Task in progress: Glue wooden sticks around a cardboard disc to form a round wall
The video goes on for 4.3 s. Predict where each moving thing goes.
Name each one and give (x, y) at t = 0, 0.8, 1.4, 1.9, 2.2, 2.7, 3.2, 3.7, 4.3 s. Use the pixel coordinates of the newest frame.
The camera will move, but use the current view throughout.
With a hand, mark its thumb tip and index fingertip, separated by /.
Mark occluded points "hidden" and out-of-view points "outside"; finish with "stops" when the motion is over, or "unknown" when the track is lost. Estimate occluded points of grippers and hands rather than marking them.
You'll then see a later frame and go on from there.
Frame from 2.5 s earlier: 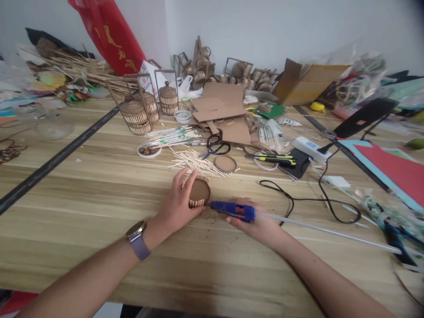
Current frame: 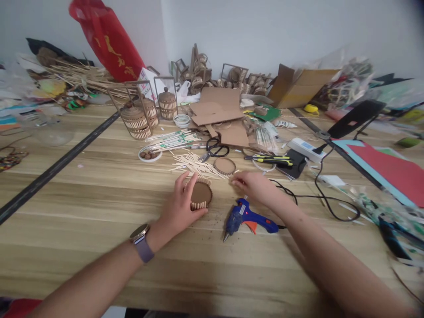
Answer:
short wooden stick: hidden hidden (227, 181) (212, 202) (209, 205) (208, 205) (208, 205) (207, 206) hidden
right hand: (235, 182)/(234, 186) (232, 182)/(226, 183) (230, 185)/(229, 186) (213, 203)/(215, 204) (213, 205)/(212, 206) (210, 206)/(209, 207) (211, 204)/(208, 206) (210, 205)/(208, 206) (241, 205)/(249, 211)

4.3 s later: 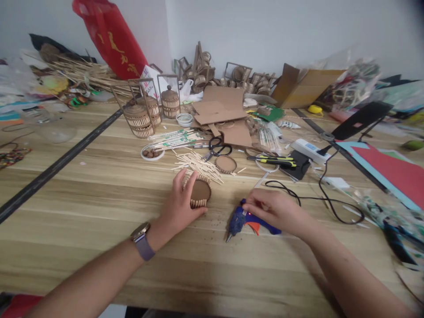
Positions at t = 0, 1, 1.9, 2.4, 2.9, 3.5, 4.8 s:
blue hot glue gun: (244, 216) (251, 208) (243, 211) (240, 212) (240, 212) (239, 212) (250, 198)
right hand: (244, 205)/(252, 212) (251, 221)/(250, 216) (235, 219)/(228, 216) (233, 219)/(227, 218) (232, 218)/(228, 217) (232, 219)/(229, 218) (240, 205)/(240, 209)

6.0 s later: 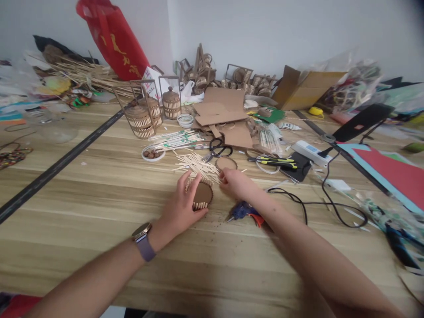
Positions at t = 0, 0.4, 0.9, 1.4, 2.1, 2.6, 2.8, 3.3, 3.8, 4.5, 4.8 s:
blue hot glue gun: (244, 210) (244, 210) (244, 210) (244, 210) (244, 210) (252, 208) (251, 208) (250, 207) (246, 206) (251, 199) (251, 199)
short wooden stick: (221, 175) (222, 188) (211, 204) (207, 204) (207, 205) hidden hidden hidden hidden hidden hidden
right hand: (225, 184)/(220, 181) (223, 190)/(218, 193) (212, 203)/(207, 205) (211, 204)/(205, 205) (209, 204)/(203, 205) (257, 198)/(262, 206) (259, 209)/(267, 213) (263, 221)/(262, 216) (257, 211)/(256, 208) (210, 202)/(211, 205) (209, 202)/(211, 205)

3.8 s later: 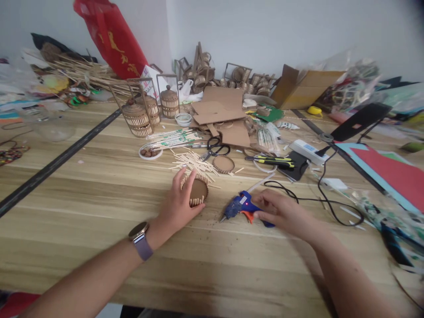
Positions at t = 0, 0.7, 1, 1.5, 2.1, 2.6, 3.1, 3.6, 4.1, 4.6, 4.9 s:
blue hot glue gun: (242, 205) (247, 197) (247, 197) (247, 197) (242, 204) (258, 194) (243, 207) (238, 209) stops
right hand: (253, 210)/(253, 207) (207, 200)/(208, 203) (205, 201)/(207, 203) (204, 201)/(206, 204) (257, 216)/(254, 212) (246, 206)/(252, 209) (231, 214)/(226, 209) (227, 215)/(223, 209) (226, 216)/(226, 211) stops

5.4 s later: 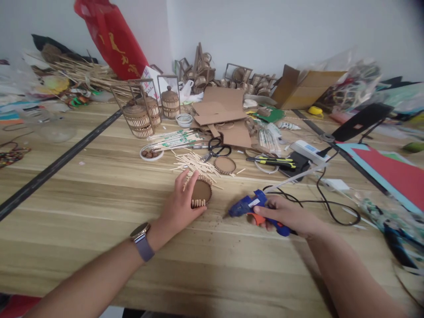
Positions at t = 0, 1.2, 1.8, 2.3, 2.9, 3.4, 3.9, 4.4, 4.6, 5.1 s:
blue hot glue gun: (254, 204) (257, 205) (257, 205) (257, 205) (252, 210) (247, 209) (247, 214) (260, 209) (247, 215) (240, 216)
short wooden stick: hidden (215, 198) (207, 205) (206, 205) hidden hidden hidden hidden hidden hidden
right hand: (249, 207)/(253, 221) (220, 202)/(214, 202) (211, 206)/(207, 207) (209, 205)/(208, 208) (254, 202)/(260, 206) (257, 214)/(259, 215) (258, 223)/(255, 219) (247, 216)/(251, 219) (236, 221)/(242, 224) (228, 223)/(232, 225)

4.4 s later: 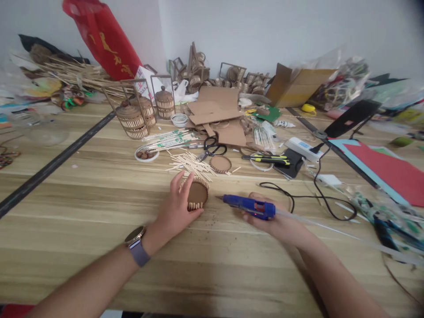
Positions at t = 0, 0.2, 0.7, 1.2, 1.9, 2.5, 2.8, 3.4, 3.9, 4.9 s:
blue hot glue gun: (255, 207) (243, 213) (236, 214) (235, 214) (235, 214) (246, 208) (240, 212) stops
short wooden stick: hidden hidden hidden hidden hidden hidden hidden (213, 180) (208, 205) (203, 205)
right hand: (242, 213)/(247, 216) (231, 219)/(238, 221) (224, 221)/(228, 223) (224, 220)/(229, 221) (224, 219)/(230, 221) (250, 192)/(260, 207) (224, 183)/(223, 186) (217, 181)/(214, 182) (214, 205)/(211, 207) (206, 204)/(206, 207)

